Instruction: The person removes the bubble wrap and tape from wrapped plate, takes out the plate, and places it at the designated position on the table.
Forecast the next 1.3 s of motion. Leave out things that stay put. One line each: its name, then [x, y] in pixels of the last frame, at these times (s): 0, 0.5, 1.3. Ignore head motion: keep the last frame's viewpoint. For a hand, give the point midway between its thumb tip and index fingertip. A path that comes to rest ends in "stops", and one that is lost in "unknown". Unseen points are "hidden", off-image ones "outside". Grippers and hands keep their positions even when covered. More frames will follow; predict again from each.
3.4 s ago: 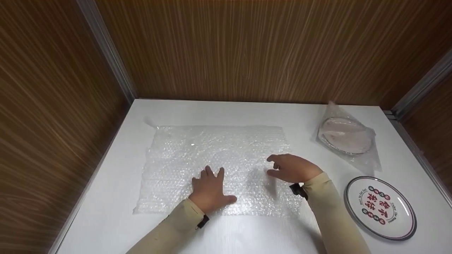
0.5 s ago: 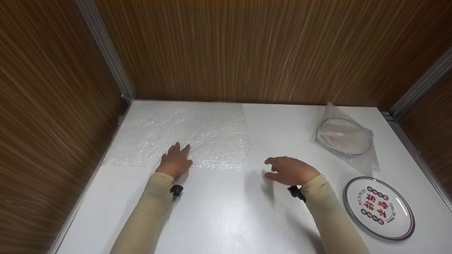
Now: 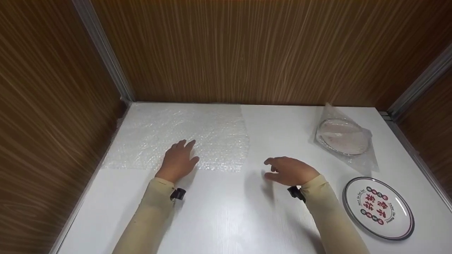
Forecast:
left hand: [200, 147] [212, 143] [206, 145]
right hand: [269, 169] [270, 160] [275, 140]

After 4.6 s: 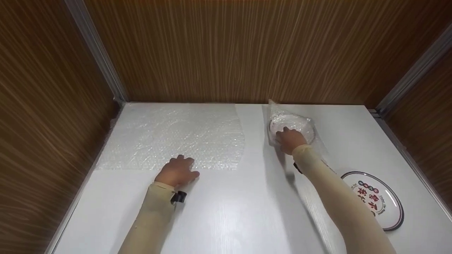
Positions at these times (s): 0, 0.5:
small dark-rimmed white plate: [292, 131] [280, 133]
folded bubble wrap: [293, 132] [281, 135]
right hand: [286, 141] [275, 146]

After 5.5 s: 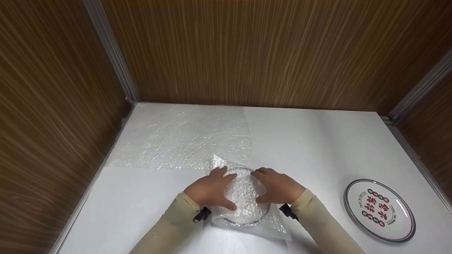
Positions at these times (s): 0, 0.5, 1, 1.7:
small dark-rimmed white plate: [242, 196] [242, 196] [243, 187] [243, 188]
folded bubble wrap: [242, 198] [242, 198] [244, 189] [243, 190]
left hand: [240, 188] [225, 173] [230, 175] [236, 172]
right hand: [258, 184] [257, 183] [259, 177] [265, 173]

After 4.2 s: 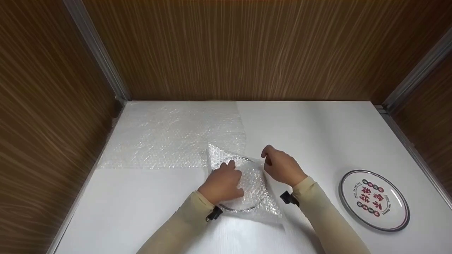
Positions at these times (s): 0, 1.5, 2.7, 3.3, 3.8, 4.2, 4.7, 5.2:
folded bubble wrap: [239, 186] [239, 185] [239, 185] [238, 184] [237, 183] [232, 183] [229, 183] [224, 183]
left hand: [240, 187] [239, 176] [231, 174] [229, 169] [210, 176] [195, 174] [190, 176] [179, 181]
right hand: [268, 159] [254, 181] stops

